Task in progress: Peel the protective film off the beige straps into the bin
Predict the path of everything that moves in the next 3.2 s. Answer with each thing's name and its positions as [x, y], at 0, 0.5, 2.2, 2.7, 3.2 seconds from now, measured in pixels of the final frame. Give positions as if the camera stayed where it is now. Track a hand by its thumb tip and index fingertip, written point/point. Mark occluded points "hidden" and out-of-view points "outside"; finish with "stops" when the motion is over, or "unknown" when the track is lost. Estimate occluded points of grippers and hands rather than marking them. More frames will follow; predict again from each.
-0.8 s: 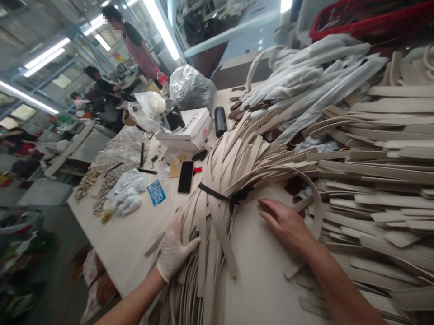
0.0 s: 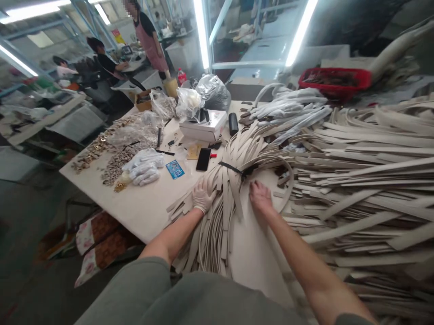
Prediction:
small bundle of beige straps tied with a black band: [231, 169] [231, 169] [229, 168] [224, 177] [233, 177]
left hand: [215, 190]/[206, 177] [219, 191]/[223, 179] unknown
right hand: [252, 191]/[250, 185] [246, 207]/[245, 198] [234, 158]/[245, 161] [226, 170]/[241, 164] unknown

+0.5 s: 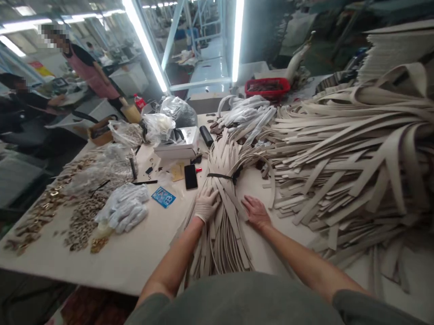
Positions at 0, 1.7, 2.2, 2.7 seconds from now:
small bundle of beige straps tied with a black band: [221, 179] [219, 179] [216, 188] [224, 186]
right hand: [246, 210]/[242, 202] [222, 169]/[230, 168] [217, 182]/[228, 172] unknown

